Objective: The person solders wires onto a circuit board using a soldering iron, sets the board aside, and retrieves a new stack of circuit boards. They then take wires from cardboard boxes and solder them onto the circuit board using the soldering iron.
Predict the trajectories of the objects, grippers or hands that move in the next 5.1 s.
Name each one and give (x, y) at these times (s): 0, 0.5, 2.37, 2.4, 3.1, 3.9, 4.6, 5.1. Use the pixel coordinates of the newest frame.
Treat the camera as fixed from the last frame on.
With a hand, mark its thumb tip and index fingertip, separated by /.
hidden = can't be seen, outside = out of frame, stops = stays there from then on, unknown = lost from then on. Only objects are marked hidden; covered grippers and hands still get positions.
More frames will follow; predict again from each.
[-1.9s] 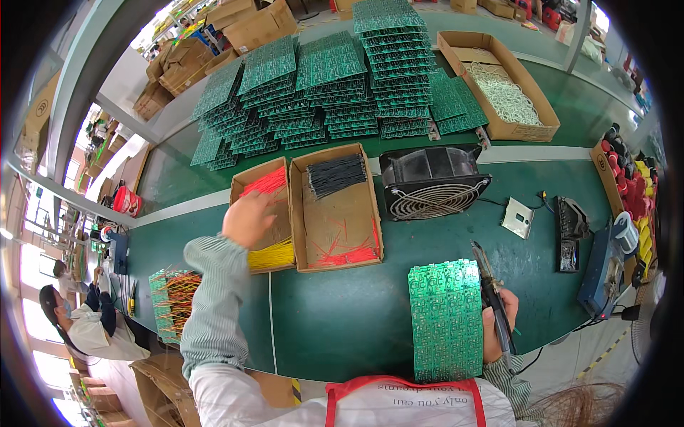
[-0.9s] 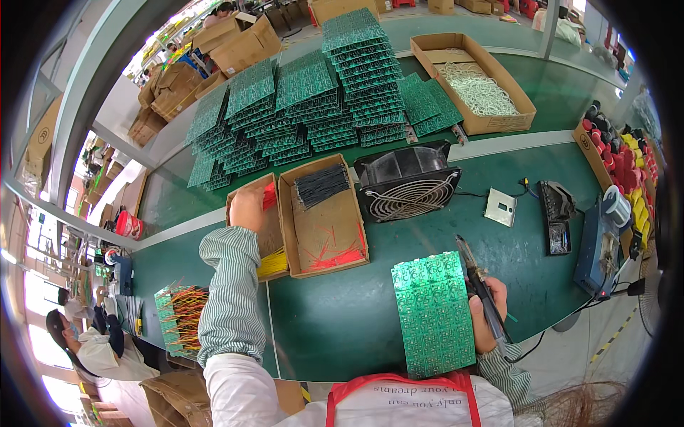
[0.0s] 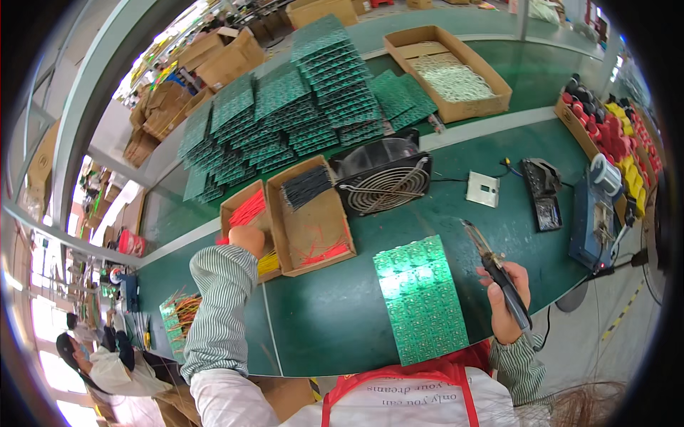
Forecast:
soldering iron: (502, 281) (508, 288) (493, 276) (494, 277) (492, 271) (486, 271) (504, 271) (503, 268)
bundle of red wires: (224, 241) (334, 252) (297, 232) (307, 234) (383, 253) (389, 251) (337, 227) (405, 248)
left hand: (250, 238)/(248, 241) (332, 256)/(330, 250) (320, 239)/(319, 234) (326, 242)/(324, 238) (393, 264)/(385, 259) (396, 262)/(388, 257) (345, 231)/(342, 224) (409, 258)/(402, 254)
right hand: (491, 286)/(499, 264) (490, 289)/(499, 273) (467, 279)/(473, 268) (468, 280)/(474, 268) (466, 275)/(472, 263) (461, 274)/(469, 262) (480, 275)/(486, 263) (478, 271)/(484, 260)

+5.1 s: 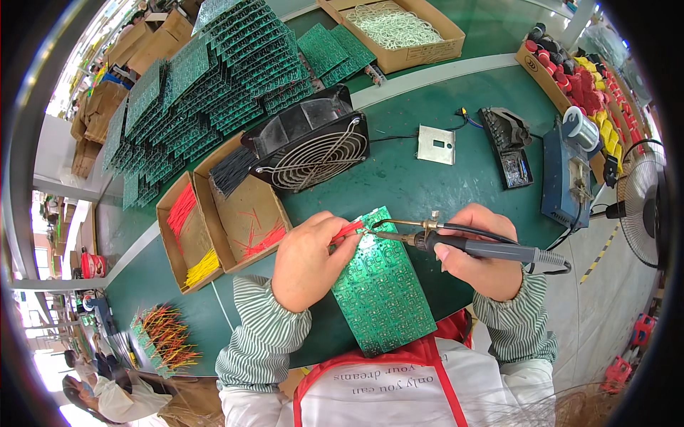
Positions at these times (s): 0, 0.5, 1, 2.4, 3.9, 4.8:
soldering iron: (470, 247) (480, 246) (491, 243) (462, 292) (446, 287) (471, 283)
bundle of red wires: (346, 232) (340, 234) (366, 223) (314, 279) (323, 284) (332, 275)
left hand: (356, 239)/(346, 235) (341, 235)/(334, 230) (371, 231)/(363, 223) (326, 282)/(317, 277) (329, 284)/(320, 278) (338, 280)/(331, 270)
right hand: (440, 252)/(446, 237) (450, 251)/(458, 236) (462, 245)/(469, 231) (429, 296)/(439, 283) (413, 294)/(423, 278) (441, 288)/(450, 272)

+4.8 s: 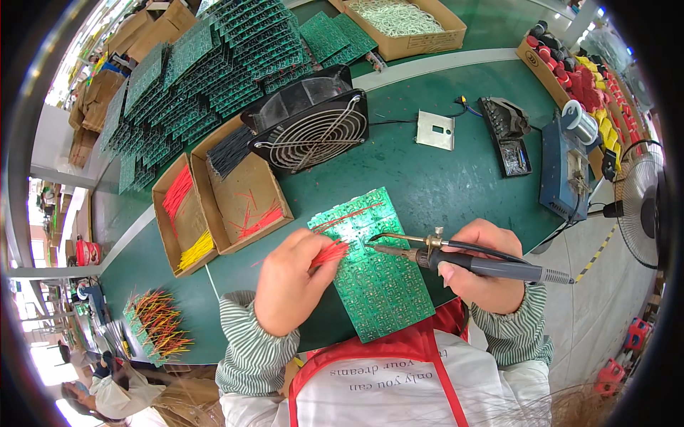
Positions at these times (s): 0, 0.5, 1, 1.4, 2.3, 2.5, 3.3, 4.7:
soldering iron: (472, 264) (464, 260) (479, 258) (483, 256) (499, 252) (501, 250) (497, 250) (456, 296)
bundle of red wires: (330, 253) (338, 247) (281, 226) (355, 238) (296, 199) (377, 227) (379, 227) (329, 280)
left hand: (336, 259)/(330, 248) (348, 255)/(338, 249) (279, 229)/(272, 227) (363, 247)/(357, 239) (311, 208)/(304, 205) (380, 237)/(374, 230) (385, 236)/(379, 227) (341, 285)/(334, 281)
right hand: (442, 268)/(451, 252) (434, 266)/(443, 251) (449, 263)/(458, 247) (457, 260)/(466, 245) (475, 257)/(482, 242) (479, 252)/(486, 237) (473, 253)/(479, 238) (424, 300)/(436, 286)

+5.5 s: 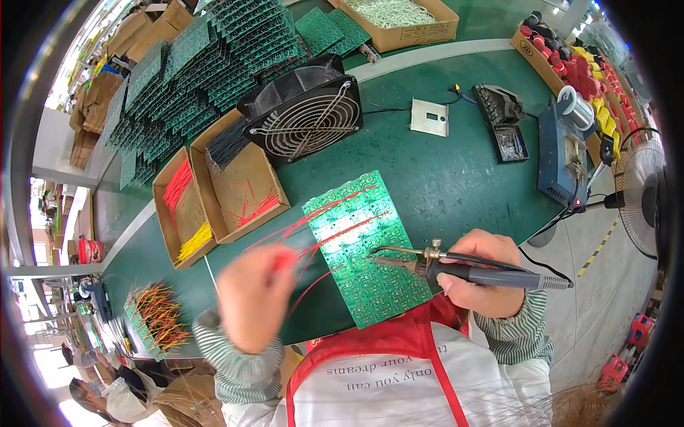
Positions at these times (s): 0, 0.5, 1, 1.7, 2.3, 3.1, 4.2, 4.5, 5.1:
soldering iron: (472, 273) (469, 271) (481, 268) (485, 263) (500, 261) (507, 258) (458, 301) (469, 298) (483, 297)
bundle of red wires: (282, 262) (341, 260) (292, 243) (315, 242) (336, 241) (381, 242) (332, 293) (332, 292) (351, 286)
left hand: (290, 260)/(285, 253) (350, 264)/(344, 257) (298, 243)/(292, 240) unknown
right hand: (440, 280)/(451, 264) (438, 275)/(448, 260) (451, 274)/(462, 258) (458, 268)/(467, 253) (475, 267)/(486, 252) (482, 261)/(490, 247) (429, 308)/(440, 293) (439, 304)/(452, 289) (457, 302)/(469, 288)

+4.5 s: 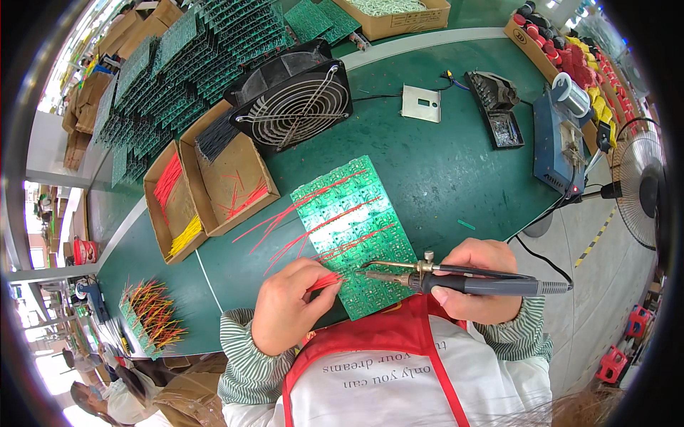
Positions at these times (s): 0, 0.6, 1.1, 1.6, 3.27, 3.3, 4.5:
soldering iron: (467, 285) (482, 285) (476, 282) (489, 282) (508, 269) (508, 268) (465, 314)
bundle of red wires: (325, 282) (344, 275) (348, 274) (261, 249) (391, 252) (391, 252) (334, 308)
left hand: (333, 288)/(327, 283) (351, 279)/(345, 274) (355, 277)/(348, 274) (288, 258)/(281, 255) (392, 258)/(386, 252) (392, 258)/(387, 252) (346, 311)/(339, 306)
right hand: (436, 292)/(449, 276) (454, 290)/(467, 275) (446, 289)/(459, 274) (462, 287)/(474, 273) (484, 275)/(493, 259) (485, 274)/(494, 259) (436, 323)/(446, 308)

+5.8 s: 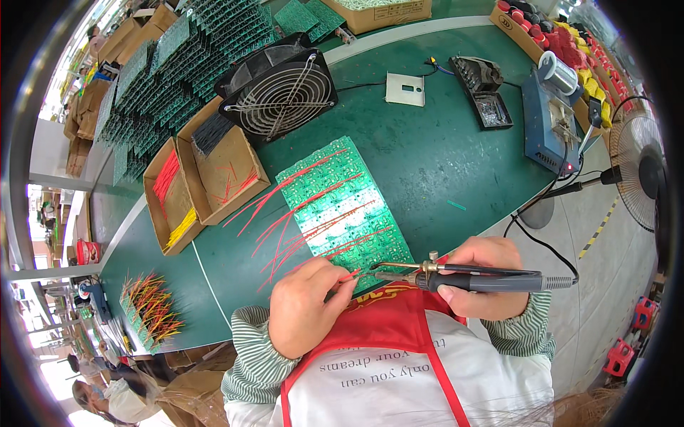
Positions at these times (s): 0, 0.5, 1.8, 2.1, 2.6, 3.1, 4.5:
soldering iron: (471, 282) (486, 278) (506, 272) (509, 270) (507, 269) (506, 266) (480, 197)
bundle of red wires: (346, 278) hidden hidden (389, 260) (389, 262) (389, 258) hidden
left hand: (350, 285)/(344, 279) (281, 268)/(275, 263) (300, 246)/(294, 241) (386, 267)/(379, 264) (385, 267)/(379, 264) (384, 266)/(377, 263) (170, 186)/(168, 181)
right hand: (444, 289)/(455, 273) (459, 286)/(472, 270) (484, 280)/(496, 262) (487, 276)/(498, 258) (483, 275)/(495, 257) (481, 274)/(494, 256) (462, 196)/(471, 185)

